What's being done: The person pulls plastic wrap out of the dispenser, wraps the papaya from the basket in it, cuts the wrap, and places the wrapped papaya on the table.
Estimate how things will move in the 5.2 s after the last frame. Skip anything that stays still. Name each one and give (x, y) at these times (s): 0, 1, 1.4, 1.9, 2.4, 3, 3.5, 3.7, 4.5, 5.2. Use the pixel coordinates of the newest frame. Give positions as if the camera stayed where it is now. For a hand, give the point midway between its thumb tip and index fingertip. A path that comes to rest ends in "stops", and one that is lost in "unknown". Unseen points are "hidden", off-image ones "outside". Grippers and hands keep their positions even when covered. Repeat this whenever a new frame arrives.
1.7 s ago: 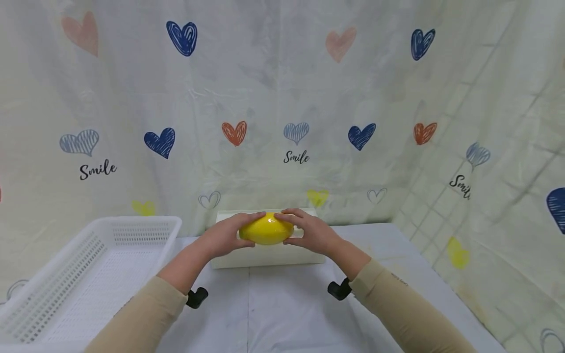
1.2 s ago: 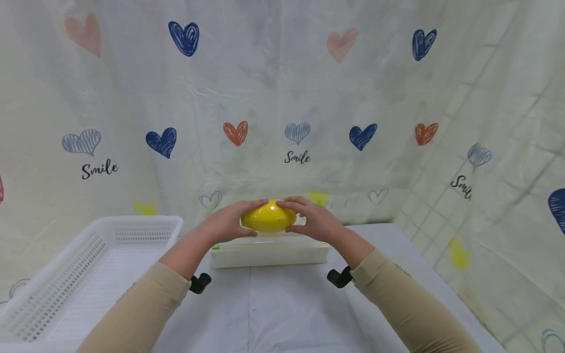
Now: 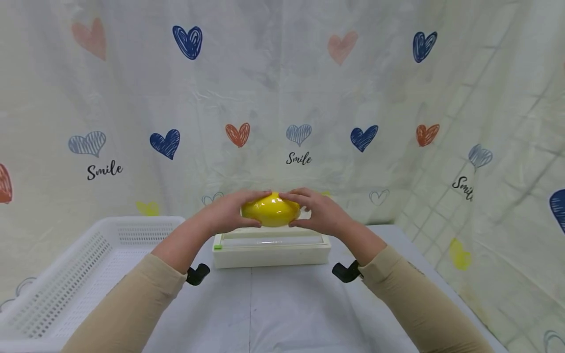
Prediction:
yellow papaya: (271, 210) (273, 265) (271, 262) (270, 260) (271, 254) (271, 253) (271, 251) (270, 242) (270, 220) (270, 209)
clear plastic wrap sheet: (272, 216) (275, 262) (275, 260) (272, 258) (272, 253) (272, 252) (272, 250) (271, 242) (271, 224) (270, 215)
left hand: (275, 211) (277, 266) (274, 262) (270, 256) (266, 256) (273, 258) (273, 252) (272, 246) (273, 223) (272, 211)
right hand: (292, 212) (292, 262) (292, 264) (287, 264) (286, 255) (288, 250) (293, 253) (292, 247) (293, 224) (293, 212)

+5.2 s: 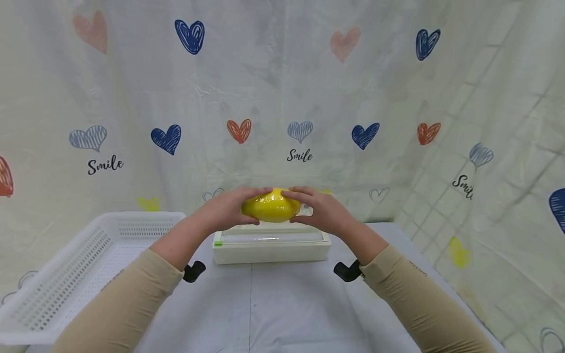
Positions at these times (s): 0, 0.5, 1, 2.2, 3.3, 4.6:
yellow papaya: (271, 206) (271, 208) (270, 254) (269, 275) (265, 279) (265, 279)
clear plastic wrap sheet: (272, 212) (272, 213) (272, 252) (270, 271) (266, 273) (266, 273)
left hand: (273, 208) (273, 211) (274, 257) (271, 277) (248, 255) (229, 239)
right hand: (294, 209) (294, 212) (292, 255) (286, 278) (286, 265) (229, 247)

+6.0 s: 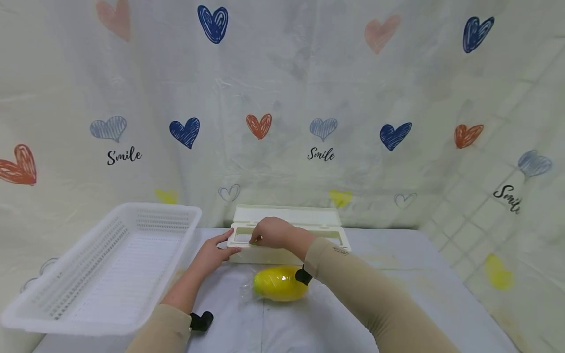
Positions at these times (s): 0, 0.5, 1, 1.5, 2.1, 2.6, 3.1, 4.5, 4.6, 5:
clear plastic wrap sheet: (279, 278) (279, 278) (279, 278) (279, 278) (279, 278) (284, 280) (284, 280) (288, 296) stops
green slide cutter: (252, 242) (277, 243) (310, 245) (339, 245) (346, 246) stops
left hand: (244, 239) (244, 239) (243, 239) (242, 240) (243, 240) (243, 240) (245, 248) (244, 299) stops
right hand: (260, 246) (285, 247) (318, 249) (346, 250) (352, 249) (337, 252) (339, 254) (352, 303) (350, 304) (344, 306)

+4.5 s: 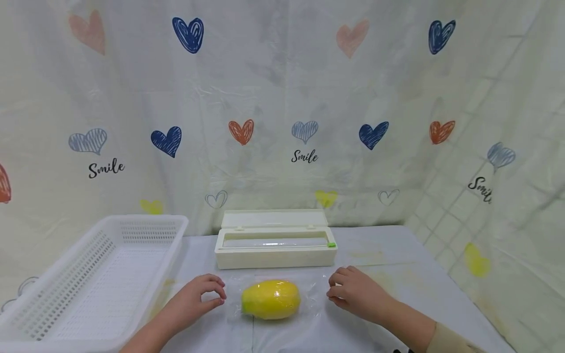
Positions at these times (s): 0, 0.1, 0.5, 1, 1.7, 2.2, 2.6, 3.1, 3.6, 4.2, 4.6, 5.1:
clear plastic wrap sheet: (275, 297) (274, 297) (273, 296) (274, 298) (274, 298) (273, 299) (274, 300) (275, 301) (278, 303) (278, 306) (280, 309) (282, 311)
left hand: (231, 303) (232, 305) (232, 302) (231, 293) (259, 292) (268, 297) (269, 293) (261, 295) (265, 300) (273, 296) (276, 295) (275, 303)
right hand: (338, 300) (336, 302) (331, 304) (333, 291) (294, 279) (284, 288) (285, 294) (286, 291) (283, 280) (286, 290) (293, 296) (298, 294)

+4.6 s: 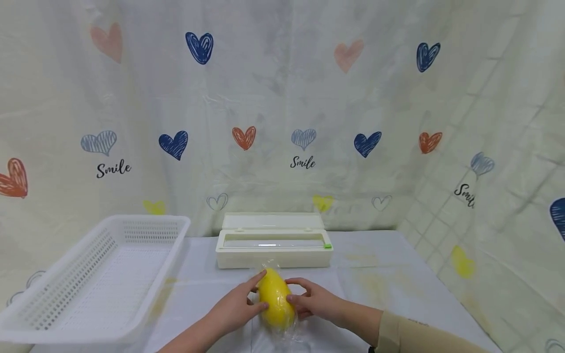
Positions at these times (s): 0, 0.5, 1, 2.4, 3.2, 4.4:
left hand: (275, 290) (274, 299) (281, 342) (285, 311) (280, 302) (286, 293)
right hand: (292, 292) (296, 290) (309, 311) (303, 304) (301, 305) (295, 295)

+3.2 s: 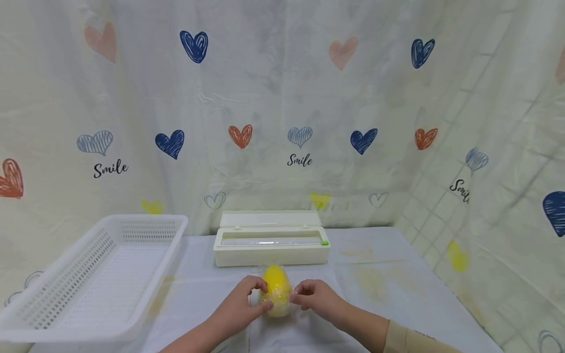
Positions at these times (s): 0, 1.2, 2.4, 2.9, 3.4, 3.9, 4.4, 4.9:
left hand: (277, 299) (283, 290) (274, 293) (272, 293) (281, 295) (280, 293) (274, 295) (266, 289)
right hand: (298, 301) (292, 291) (293, 296) (297, 291) (292, 272) (289, 275) (294, 288) (296, 290)

